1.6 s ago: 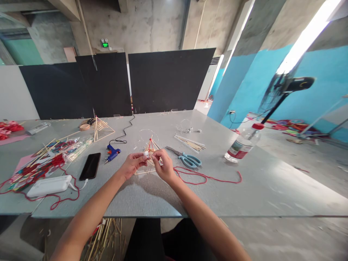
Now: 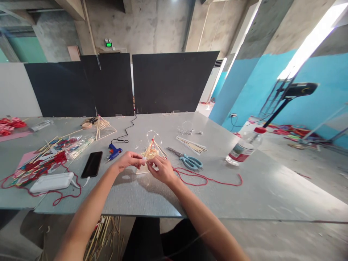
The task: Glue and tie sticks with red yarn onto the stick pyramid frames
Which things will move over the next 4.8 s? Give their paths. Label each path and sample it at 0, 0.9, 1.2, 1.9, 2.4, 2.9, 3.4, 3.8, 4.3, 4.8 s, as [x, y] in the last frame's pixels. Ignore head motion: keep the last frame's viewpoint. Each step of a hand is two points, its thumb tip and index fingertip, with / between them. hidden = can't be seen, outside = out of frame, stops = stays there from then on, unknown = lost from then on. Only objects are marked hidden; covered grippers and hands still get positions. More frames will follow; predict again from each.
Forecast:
left hand: [145, 163]/[145, 163] [140, 169]/[141, 168] [141, 170]/[141, 169] [142, 167]/[143, 166] stops
right hand: [149, 164]/[148, 165] [144, 168]/[144, 169] [144, 169]/[144, 170] [146, 166]/[144, 167] [146, 166]/[144, 167] [145, 168]/[143, 169] [145, 167]/[144, 167] stops

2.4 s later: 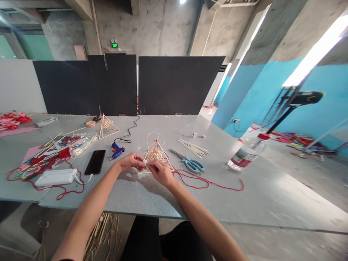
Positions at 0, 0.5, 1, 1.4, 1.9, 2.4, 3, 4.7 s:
wooden stick pyramid frame: [157, 155] [157, 155] [157, 155] [157, 155] [157, 155] [157, 155] [157, 155] [147, 146]
left hand: [146, 166]/[146, 166] [145, 167]/[145, 168] [145, 167]/[144, 167] [145, 167]/[145, 168] [145, 166]/[145, 167] [146, 166]/[146, 167] [148, 165]/[147, 166] [138, 146]/[140, 146]
right hand: [149, 166]/[147, 166] [148, 167]/[146, 168] [148, 166]/[147, 166] [149, 166]/[148, 167] [149, 166]/[148, 166] [149, 166]/[149, 167] [150, 165]/[150, 165] [215, 152]/[215, 149]

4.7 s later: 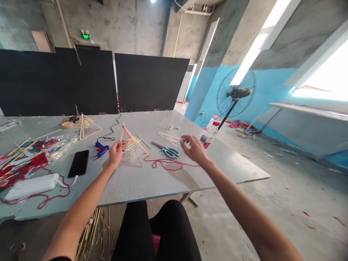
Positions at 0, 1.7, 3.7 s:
wooden stick pyramid frame: [130, 142] [133, 119] [127, 120]
left hand: [123, 143]/[124, 143] [127, 121]/[127, 120] [136, 154]/[136, 158]
right hand: [185, 140]/[185, 137] [172, 151]/[171, 148] [194, 130]/[194, 125]

